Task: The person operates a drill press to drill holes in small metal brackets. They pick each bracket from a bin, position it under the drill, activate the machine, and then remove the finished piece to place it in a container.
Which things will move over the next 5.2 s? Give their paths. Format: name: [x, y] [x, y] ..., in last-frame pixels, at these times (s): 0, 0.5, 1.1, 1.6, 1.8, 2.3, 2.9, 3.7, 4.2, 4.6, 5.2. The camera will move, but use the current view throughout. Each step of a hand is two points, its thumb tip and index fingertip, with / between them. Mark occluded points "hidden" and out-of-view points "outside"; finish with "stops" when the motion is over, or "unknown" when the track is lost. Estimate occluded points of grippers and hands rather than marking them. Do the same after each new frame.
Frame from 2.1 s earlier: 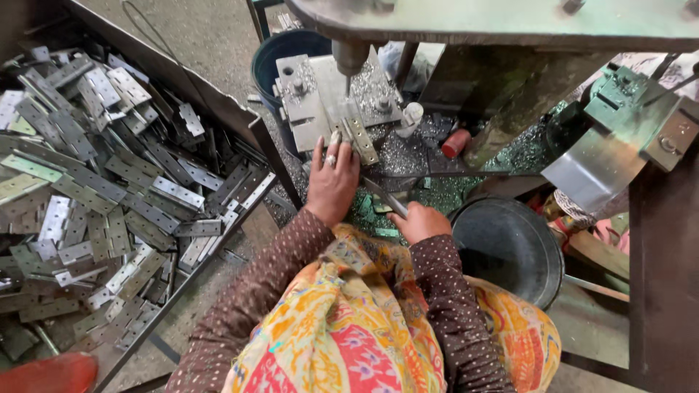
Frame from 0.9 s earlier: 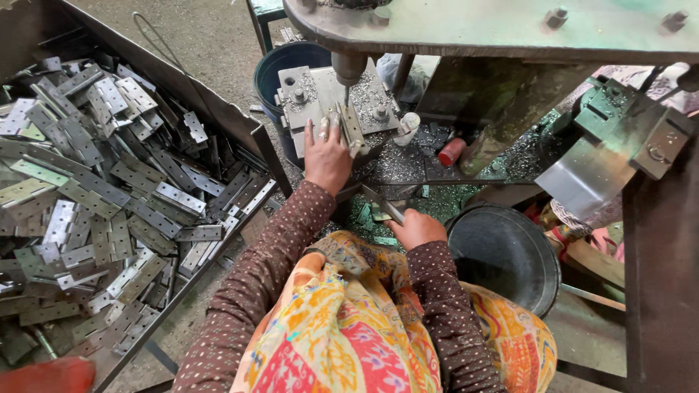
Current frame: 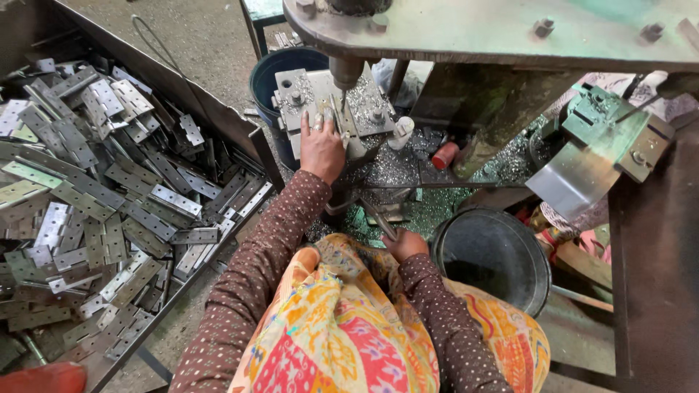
brass-toned metal hinge: [335, 117] [331, 106] [324, 107] [325, 105] [326, 98] stops
grey metal hinge: hidden hidden hidden hidden hidden hidden hidden [181, 161] [325, 143] [340, 150] [344, 130]
left hand: [338, 140]/[332, 146] [340, 136]/[331, 140] [335, 137]/[331, 145] [339, 136]/[328, 147] [343, 130]/[335, 135] [238, 182]/[209, 172] [182, 205]/[133, 190] [194, 170]/[174, 146] [303, 147]/[308, 120] [343, 179]/[332, 151] [344, 144]/[336, 129]
right hand: [381, 234]/[394, 235] [390, 229]/[401, 231] [384, 234]/[400, 237] [383, 235]/[399, 236] [384, 236]/[398, 236] [390, 225]/[410, 232] [390, 225]/[410, 233] [386, 232]/[406, 235] [387, 231]/[407, 233] [385, 230]/[405, 235] [383, 238]/[397, 239]

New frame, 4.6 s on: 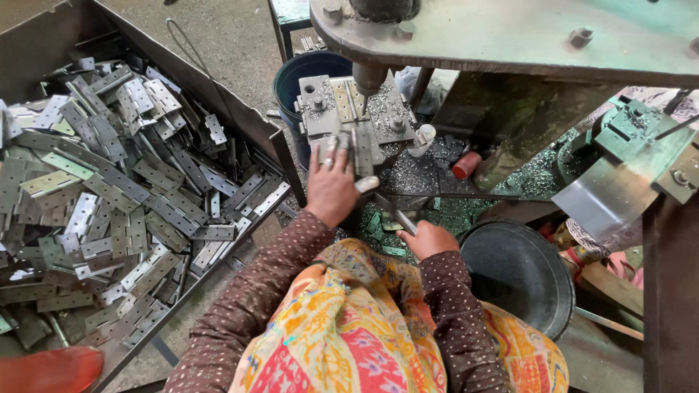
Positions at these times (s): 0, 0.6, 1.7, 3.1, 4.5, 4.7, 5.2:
grey metal hinge: [356, 151] [361, 130] [348, 109] [374, 157] [365, 143] [364, 129] [362, 134]
left hand: [358, 180]/[347, 151] [360, 145]/[353, 129] [351, 131]/[347, 137] [369, 177]/[367, 168] [361, 171]/[355, 154] [362, 152]/[355, 136] [358, 154]/[351, 142]

